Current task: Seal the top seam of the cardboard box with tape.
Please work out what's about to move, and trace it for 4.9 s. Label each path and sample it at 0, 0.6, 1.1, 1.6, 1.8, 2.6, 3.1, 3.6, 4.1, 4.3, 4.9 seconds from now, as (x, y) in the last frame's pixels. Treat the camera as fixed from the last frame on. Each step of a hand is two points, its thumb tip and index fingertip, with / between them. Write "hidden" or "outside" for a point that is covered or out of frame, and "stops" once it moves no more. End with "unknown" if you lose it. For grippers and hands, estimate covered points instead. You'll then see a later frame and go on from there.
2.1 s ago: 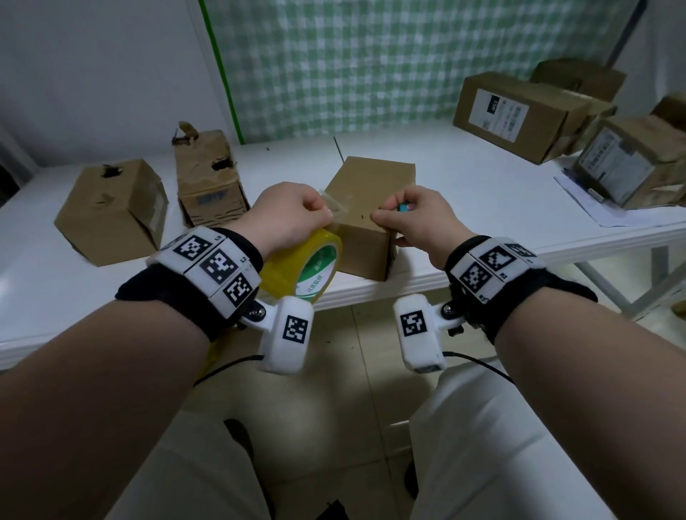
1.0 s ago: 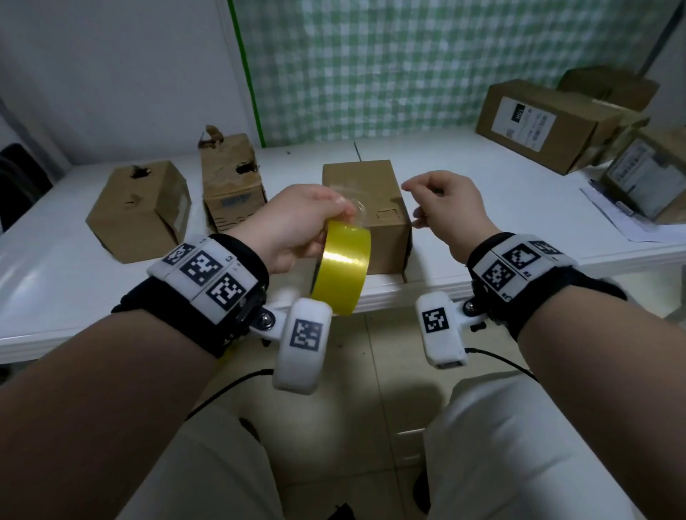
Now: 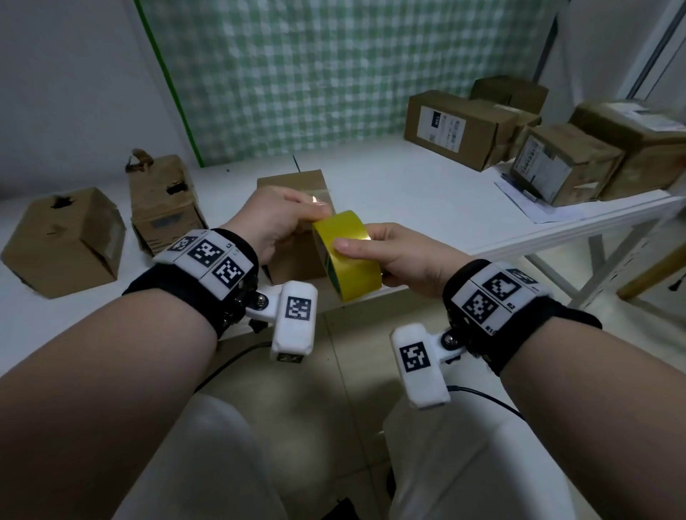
yellow tape roll: (347, 254) (348, 262) (337, 268) (336, 269) (335, 270) (335, 269) (339, 283) (342, 280) (340, 275) (336, 280) (301, 290)
small teal cutter: hidden hidden hidden hidden hidden (367, 287) (372, 288) (376, 289) (370, 288) (367, 287) (361, 271)
left hand: (336, 210)/(327, 210) (323, 190)/(314, 200) (318, 194)/(311, 201) (321, 196)/(313, 204) (320, 202)/(307, 185) (302, 246)/(337, 206) (307, 243)/(333, 205) (336, 229)/(336, 198) (305, 238)/(331, 203) (298, 216)/(296, 220) (302, 255)/(307, 252)
right hand: (327, 244)/(338, 256) (330, 240)/(350, 254) (319, 238)/(333, 251) (319, 240)/(330, 251) (318, 240)/(325, 251) (318, 250)/(324, 263) (322, 253)/(323, 268) (328, 252)/(336, 267) (328, 247)/(338, 263) (323, 247)/(331, 263) (333, 230)/(342, 262)

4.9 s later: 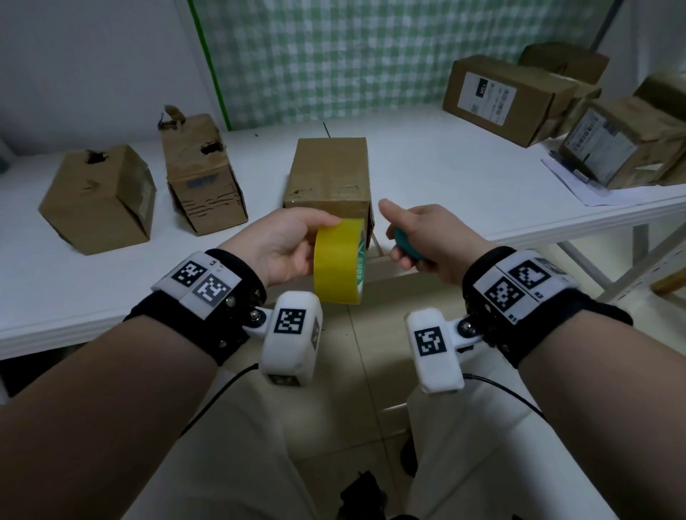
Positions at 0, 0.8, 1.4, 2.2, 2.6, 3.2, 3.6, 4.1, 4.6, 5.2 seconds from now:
plain brown cardboard box: (329, 191) (329, 191) (329, 191) (329, 191) (341, 194) (341, 194) (339, 193) (339, 193) (348, 191) (345, 195)
yellow tape roll: (340, 261) (327, 262) (313, 260) (313, 261) (305, 260) (285, 259) (220, 240) (228, 229) stops
small teal cutter: (406, 244) (359, 201) (341, 204) (375, 169) (361, 190) (355, 194) (357, 194) (393, 174) hidden hidden
left hand: (344, 224)/(347, 221) (341, 228)/(346, 228) (336, 226)/(341, 227) (337, 225)/(339, 230) (333, 227)/(335, 228) (314, 227)/(315, 229) (251, 208)/(249, 197) (274, 217)/(271, 190) (327, 174)/(326, 161) (331, 165)/(321, 187)
right hand: (379, 198)/(385, 234) (347, 208)/(357, 207) (331, 209)/(345, 200) (366, 167)/(362, 161) (327, 197)/(348, 181) (326, 219)/(345, 184) (332, 222)/(344, 188) (372, 170)/(370, 168) (363, 172)/(384, 185) (354, 167)/(378, 186)

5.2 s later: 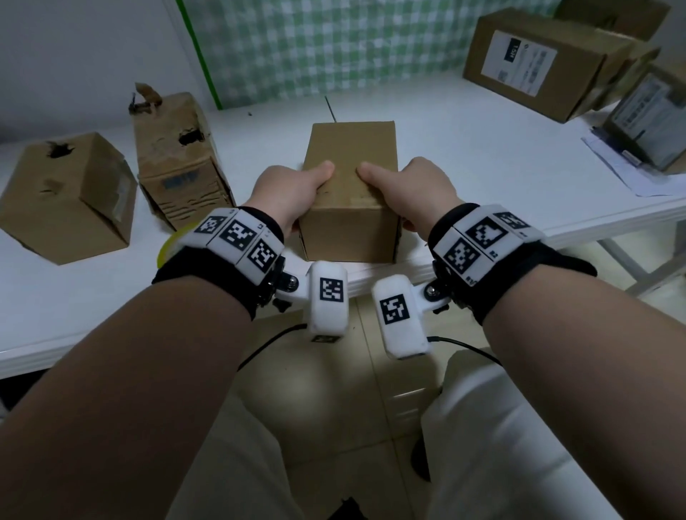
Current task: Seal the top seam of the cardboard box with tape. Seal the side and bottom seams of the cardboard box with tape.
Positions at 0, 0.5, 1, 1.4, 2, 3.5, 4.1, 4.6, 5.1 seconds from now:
plain brown cardboard box: (350, 191) (352, 192) (352, 191) (353, 195) (363, 183) (353, 188) (372, 207) stops
yellow tape roll: (191, 244) (191, 244) (191, 244) (191, 244) (191, 244) (191, 244) (203, 278) (180, 158) (291, 127)
small teal cutter: hidden hidden hidden hidden (439, 168) hidden (484, 128) (350, 137) (354, 72)
left hand: (333, 156)/(322, 182) (341, 161)/(314, 191) (313, 155)/(308, 194) (334, 191)/(319, 218) (321, 194)/(313, 177) (294, 190)/(299, 146) (255, 272)/(232, 246) (228, 176)/(215, 142) (255, 40)/(248, 32)
right hand: (361, 158)/(390, 178) (351, 166)/(382, 190) (374, 160)/(386, 192) (353, 206)/(398, 205) (387, 144)/(421, 173) (428, 149)/(424, 143) (470, 108)/(445, 94) (304, 129)/(303, 137) (315, 123)/(334, 147)

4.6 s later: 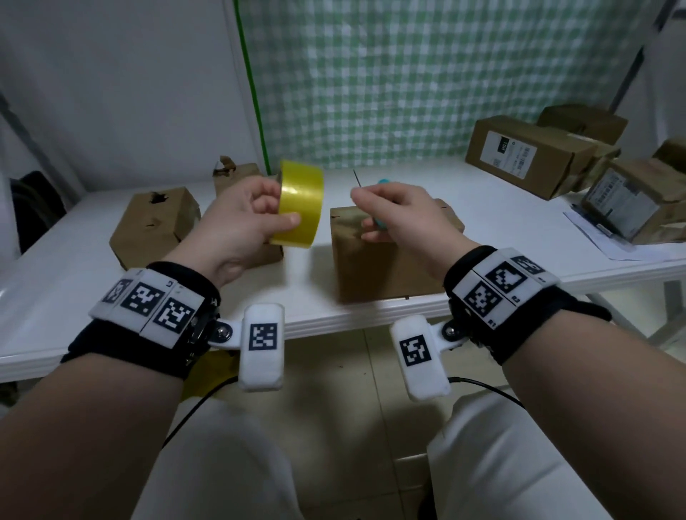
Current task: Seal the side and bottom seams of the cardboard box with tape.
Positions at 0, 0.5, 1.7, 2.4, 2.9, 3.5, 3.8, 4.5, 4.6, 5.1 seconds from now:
yellow tape roll: (300, 204) (376, 192) (405, 153) (412, 175) (390, 182) (391, 168) (394, 174) (371, 191) (366, 194) (352, 201)
small teal cutter: (382, 199) (389, 163) hidden (439, 112) (388, 124) (408, 106) (404, 117) (380, 134) (377, 137) (373, 140)
left hand: (297, 220)/(294, 198) (332, 144)/(324, 137) (343, 180)/(353, 184) (304, 205)/(303, 210) (304, 222)/(303, 228) (302, 214)/(304, 222) (305, 212)/(305, 219) (321, 247)/(322, 255) (325, 250)/(327, 258) (313, 235)/(321, 235)
right hand: (353, 193)/(350, 198) (365, 190)/(371, 205) (393, 184)/(412, 171) (434, 150)/(420, 135) (401, 149)/(387, 141) (425, 140)/(402, 130) (421, 147)/(397, 138) (394, 155)/(381, 150) (391, 158)/(379, 153) (390, 162)/(375, 156)

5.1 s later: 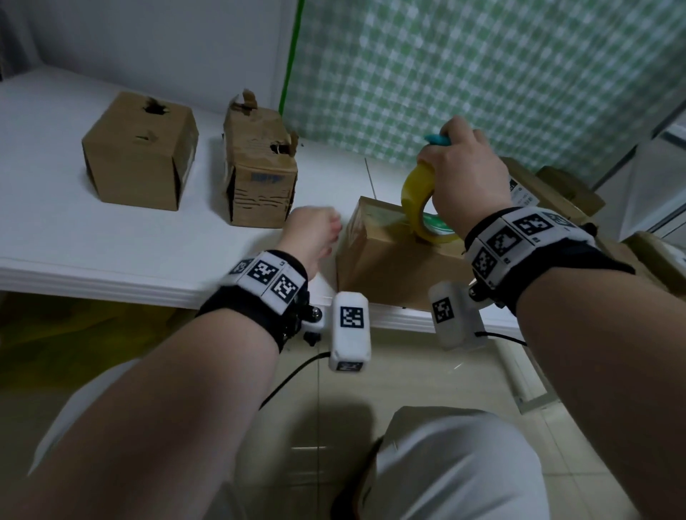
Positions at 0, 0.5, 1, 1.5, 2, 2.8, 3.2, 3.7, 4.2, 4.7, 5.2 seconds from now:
plain brown cardboard box: (399, 255) (407, 257) (416, 263) (401, 259) (400, 258) (344, 242) (343, 242) (346, 242) (343, 241) (351, 244) (402, 240)
yellow tape roll: (437, 203) (441, 206) (452, 199) (499, 213) (491, 210) (458, 183) (472, 230) (453, 252) (443, 256) (450, 256) (477, 145)
small teal cutter: (437, 140) (448, 140) (517, 173) (559, 171) (548, 167) (528, 162) (531, 205) (505, 235) (493, 238) (504, 233) (521, 206)
left hand: (336, 216)/(346, 219) (400, 230)/(354, 221) (457, 245)/(411, 217) (443, 246)/(404, 212) (444, 241)/(402, 209) (398, 236)/(367, 198) (397, 237)/(358, 187) (396, 239)/(358, 187) (440, 270)/(421, 200) (432, 288)/(433, 226) (455, 217)/(436, 174)
right hand: (448, 170)/(431, 158) (456, 177)/(436, 161) (479, 202)/(479, 176) (542, 207)/(531, 184) (483, 227)/(488, 223) (497, 185)/(496, 178) (508, 226)/(500, 219) (483, 252)/(478, 247) (475, 259)/(469, 249) (477, 252)/(480, 244) (486, 160)/(491, 158)

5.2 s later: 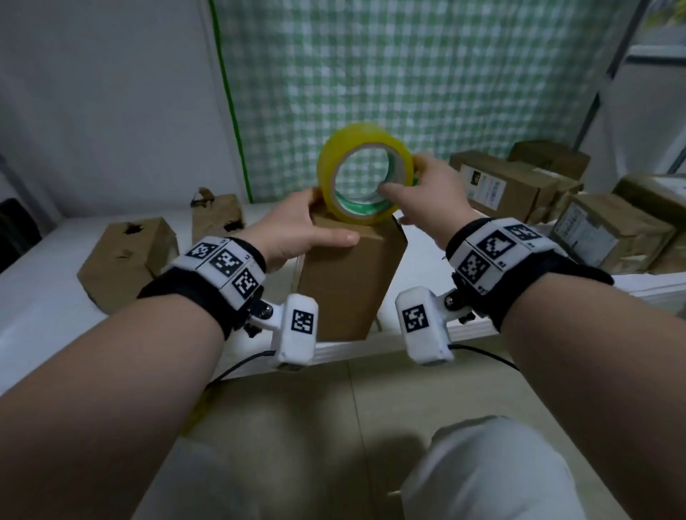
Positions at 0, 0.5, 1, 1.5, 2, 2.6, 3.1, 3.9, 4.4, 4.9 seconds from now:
plain brown cardboard box: (349, 270) (325, 278) (326, 276) (327, 276) (327, 276) (331, 275) (334, 277) (338, 272) (322, 301) (318, 304)
yellow tape roll: (366, 174) (314, 185) (390, 188) (408, 206) (407, 207) (410, 213) (424, 252) (395, 211) (314, 230) (311, 233)
small teal cutter: (444, 205) (442, 174) (440, 136) hidden hidden (466, 178) (471, 218) (462, 189) (411, 205) (362, 220)
left hand: (360, 242)/(347, 207) (327, 235)/(323, 219) (340, 235)/(321, 212) (333, 234)/(318, 212) (376, 234)/(360, 202) (383, 244)/(373, 207) (378, 244)/(373, 222) (350, 247)/(334, 197) (293, 309)/(285, 252) (317, 282)/(308, 252)
right hand: (376, 184)/(386, 178) (339, 192)/(342, 187) (423, 167)/(416, 167) (434, 202)/(427, 200) (430, 212)/(426, 203) (439, 208)/(436, 204) (454, 247)/(449, 243) (414, 210)/(417, 194) (332, 237)/(343, 233) (321, 241)/(335, 237)

